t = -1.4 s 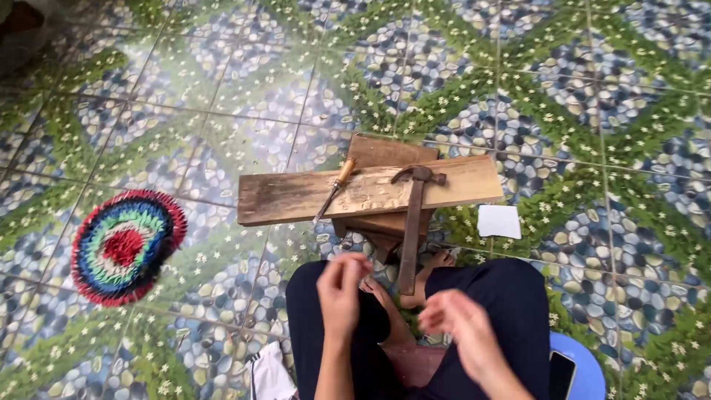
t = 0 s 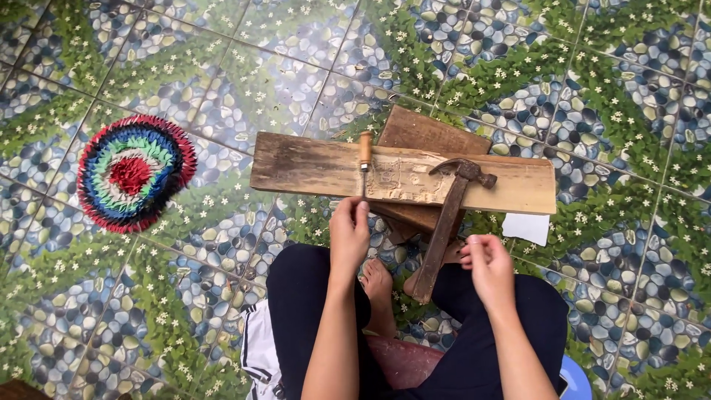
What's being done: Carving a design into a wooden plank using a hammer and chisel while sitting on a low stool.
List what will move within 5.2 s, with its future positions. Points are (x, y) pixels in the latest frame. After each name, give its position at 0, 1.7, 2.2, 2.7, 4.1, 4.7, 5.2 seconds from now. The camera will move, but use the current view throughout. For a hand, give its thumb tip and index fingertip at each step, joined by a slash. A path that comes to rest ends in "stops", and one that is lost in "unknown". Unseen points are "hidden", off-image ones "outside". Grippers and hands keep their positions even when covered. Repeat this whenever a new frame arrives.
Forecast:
wooden-handled chisel: (364, 164) (384, 168) (382, 167) (378, 183) (337, 150) (265, 206) (285, 203)
claw hammer: (449, 217) (449, 217) (449, 217) (449, 217) (573, 256) outside (579, 393)
left hand: (363, 203)/(365, 200) (382, 225)/(392, 216) (379, 220)/(388, 213) (374, 232)/(383, 222) (362, 172)/(356, 175) (276, 208)/(300, 197) (288, 203)/(305, 198)
right hand: (474, 240)/(468, 243) outside/(547, 379) unknown

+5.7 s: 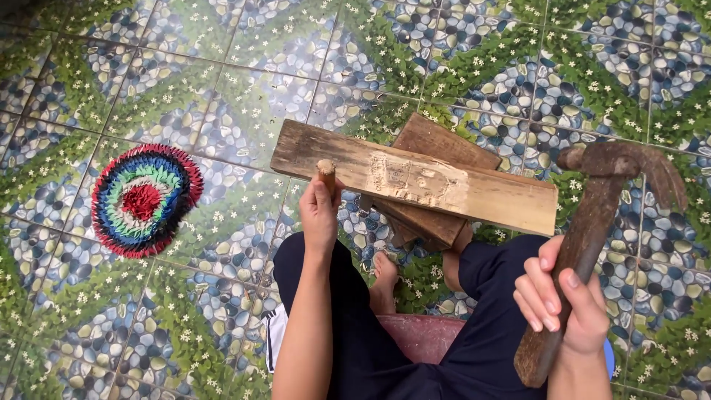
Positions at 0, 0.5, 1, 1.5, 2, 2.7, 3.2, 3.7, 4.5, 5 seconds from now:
wooden-handled chisel: (327, 180) (327, 198) (325, 248) (271, 289) (377, 195) (437, 210) (440, 223) (433, 202) (429, 192) (442, 214)
claw hammer: (581, 244) (579, 205) (597, 217) (601, 224) (598, 213) (587, 229) (522, 299) (535, 296) (515, 254) (512, 292)
left hand: (318, 184)/(341, 193) (313, 198)/(344, 200) (293, 250)/(342, 243) (233, 295)/(284, 283) (389, 178)/(388, 194) (460, 196)/(443, 218) (472, 229)/(440, 219) (443, 201)/(440, 207) (446, 193)/(436, 180) (471, 207)/(452, 208)
right hand: (564, 273)/(545, 270) (560, 217)/(547, 218) (580, 210)/(565, 216) (586, 214)/(569, 220) (568, 220)/(566, 218) (565, 240)/(558, 236) (496, 311)/(497, 314) (504, 313)/(506, 314) (499, 284)/(482, 286) (488, 307)/(488, 316)

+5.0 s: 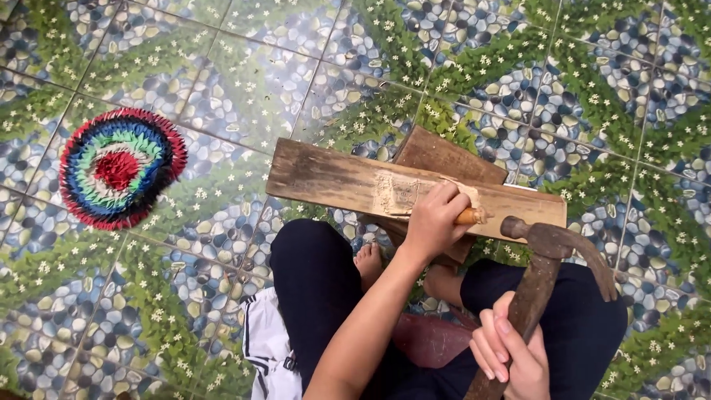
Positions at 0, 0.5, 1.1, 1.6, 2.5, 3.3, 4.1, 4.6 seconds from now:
wooden-handled chisel: (449, 214) (433, 215) (432, 215) (431, 211) stops
claw hammer: (527, 306) (539, 313) (484, 297) (506, 297) (485, 298) (508, 303) (523, 295) (501, 292)
left hand: (480, 210)/(460, 210) (479, 206)/(447, 218) (468, 202)/(447, 218) (462, 198)/(444, 216) (454, 202)/(441, 221) (458, 206)/(450, 218) (459, 216)/(456, 213) (454, 216)/(451, 214)
right hand: (498, 318)/(497, 328) (502, 332)/(502, 339) (456, 303)/(461, 318) (464, 299)/(473, 316) (458, 305)/(465, 321) (464, 306)/(471, 323) (495, 295)/(498, 303) (484, 293)/(492, 308)

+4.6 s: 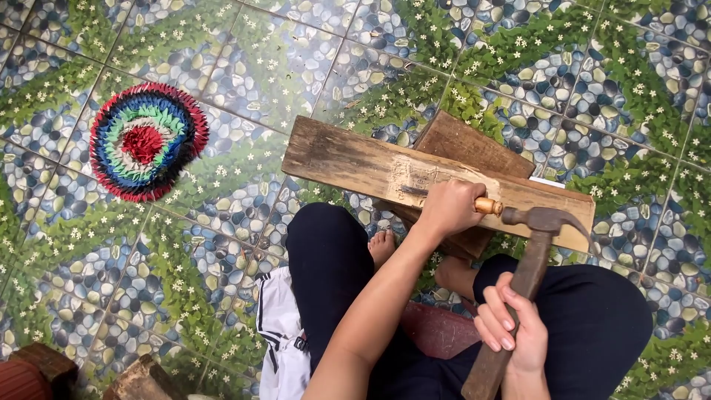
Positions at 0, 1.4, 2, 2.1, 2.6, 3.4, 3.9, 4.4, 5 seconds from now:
wooden-handled chisel: (455, 200) (455, 198) (456, 198) (456, 199) (385, 170) (382, 192) (387, 182) (387, 194) (395, 182)
claw hammer: (522, 291) (528, 295) (540, 296) (509, 293) (634, 308) (618, 300) (615, 302) (597, 300) (592, 299)
left hand: (477, 208)/(473, 206) (473, 206)/(472, 205) (475, 204)/(473, 205) (474, 203)/(472, 206) (407, 147)/(402, 176) (397, 171)/(390, 198) (396, 159)/(393, 188) (400, 167)/(399, 197) (405, 160)/(402, 189)
right hand: (504, 291)/(512, 307) (500, 285)/(504, 294) (503, 289)/(509, 294) (494, 286)/(496, 289) (603, 300)/(606, 307) (586, 295)/(588, 303) (583, 295)/(587, 305) (570, 290)/(571, 297) (564, 289)/(565, 295)

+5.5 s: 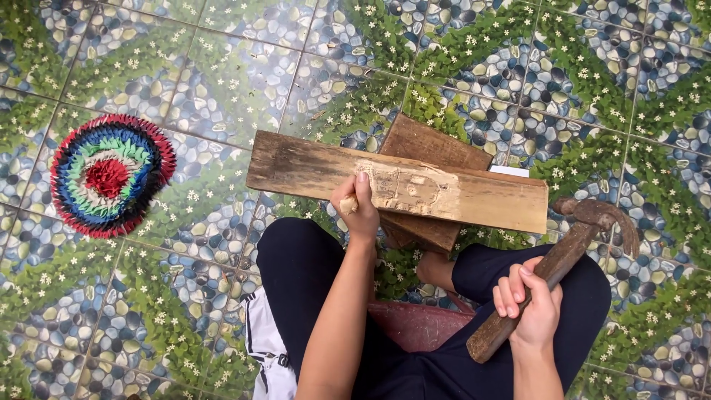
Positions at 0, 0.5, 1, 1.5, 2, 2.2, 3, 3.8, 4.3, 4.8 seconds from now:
wooden-handled chisel: (353, 200) (348, 192) (341, 195) (332, 194) (335, 192) (331, 203) (343, 188) (338, 193) (337, 192) (338, 186)
claw hammer: (545, 276) (544, 276) (545, 275) (526, 266) (499, 262) (478, 270) (496, 262) (480, 272) stops
left hand: (360, 171)/(358, 201) (358, 164)/(354, 194) (337, 169)/(351, 196) (334, 169)/(343, 197) (337, 164)/(345, 194) (338, 170)/(343, 202) (351, 161)/(354, 191) (342, 160)/(352, 190) (340, 159)/(352, 189) (341, 156)/(354, 182)
right hand: (521, 269)/(523, 273) (521, 270)/(523, 275) (522, 269)/(523, 276) (497, 266)/(500, 277) (470, 260)/(478, 274) (456, 260)/(464, 275) (469, 260)/(473, 280) (461, 258)/(462, 277) (458, 259)/(460, 274) (456, 261)/(458, 278)

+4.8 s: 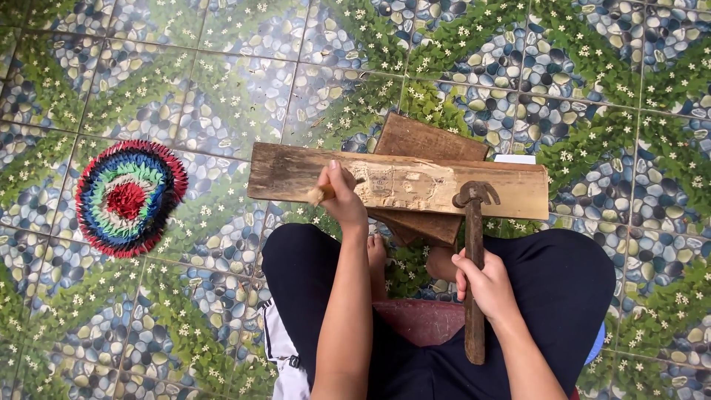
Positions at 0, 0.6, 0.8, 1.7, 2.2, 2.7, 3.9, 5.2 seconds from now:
wooden-handled chisel: (331, 190) (334, 189) (337, 191) (343, 190) (344, 186) (347, 184) (335, 188) (338, 181)
left hand: (332, 161)/(347, 185) (334, 163)/(348, 187) (334, 165)/(349, 188) (344, 163)/(357, 187) (348, 163)/(359, 187) (352, 161)/(359, 191) (337, 163)/(350, 187) (346, 157)/(351, 184)

